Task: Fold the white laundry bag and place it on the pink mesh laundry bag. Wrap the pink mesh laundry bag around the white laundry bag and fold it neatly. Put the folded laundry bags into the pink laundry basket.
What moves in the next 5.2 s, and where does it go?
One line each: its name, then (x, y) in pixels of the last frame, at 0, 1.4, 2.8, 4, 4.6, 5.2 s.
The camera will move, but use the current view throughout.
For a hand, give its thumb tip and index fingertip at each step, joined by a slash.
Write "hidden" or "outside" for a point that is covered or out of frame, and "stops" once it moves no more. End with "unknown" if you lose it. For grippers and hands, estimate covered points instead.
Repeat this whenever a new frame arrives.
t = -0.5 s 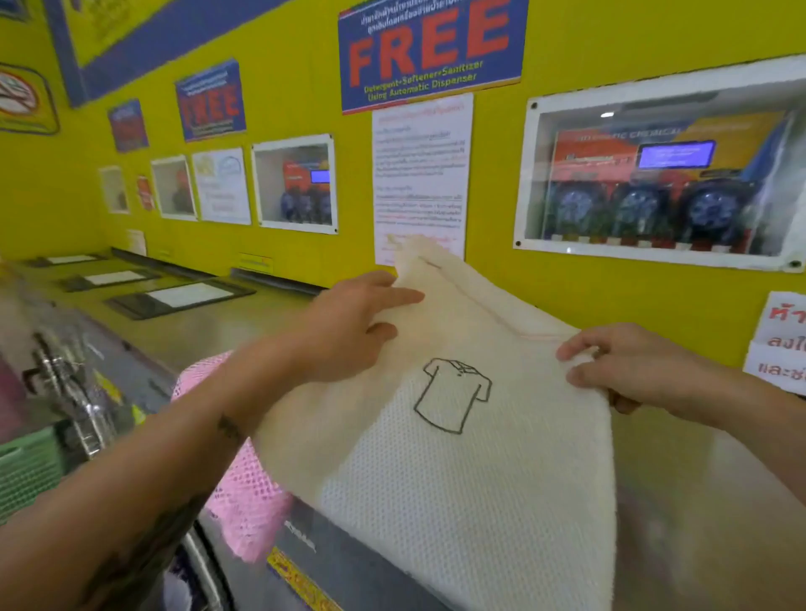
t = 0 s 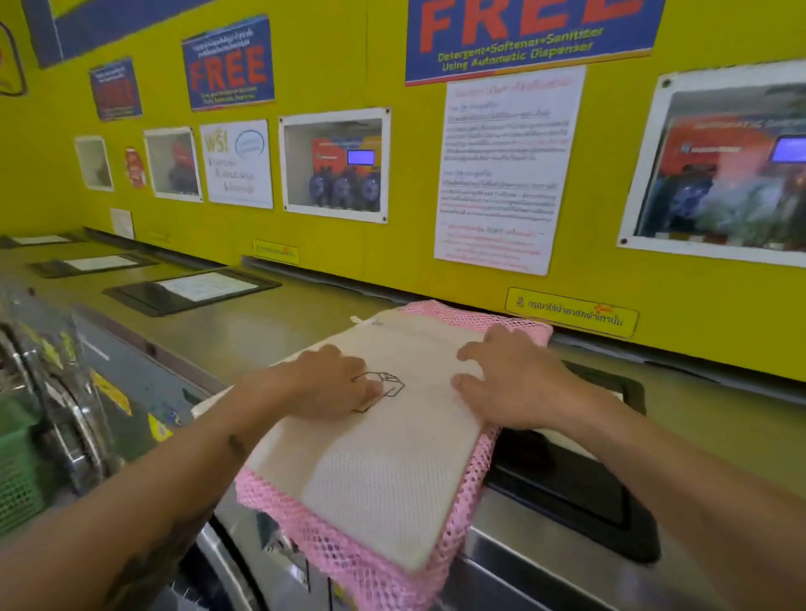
white laundry bag with shirt print: (378, 435) (367, 397) (331, 327) hidden hidden hidden
pink mesh laundry bag: (397, 573) (353, 483) (427, 367) (314, 461) outside outside
left hand: (375, 382)/(363, 367) (288, 495)/(316, 418) (393, 356)/(378, 329) (279, 401)/(278, 341) outside outside
right hand: (450, 380)/(460, 367) (405, 485)/(328, 424) (455, 338)/(443, 329) (393, 402)/(354, 342) outside outside

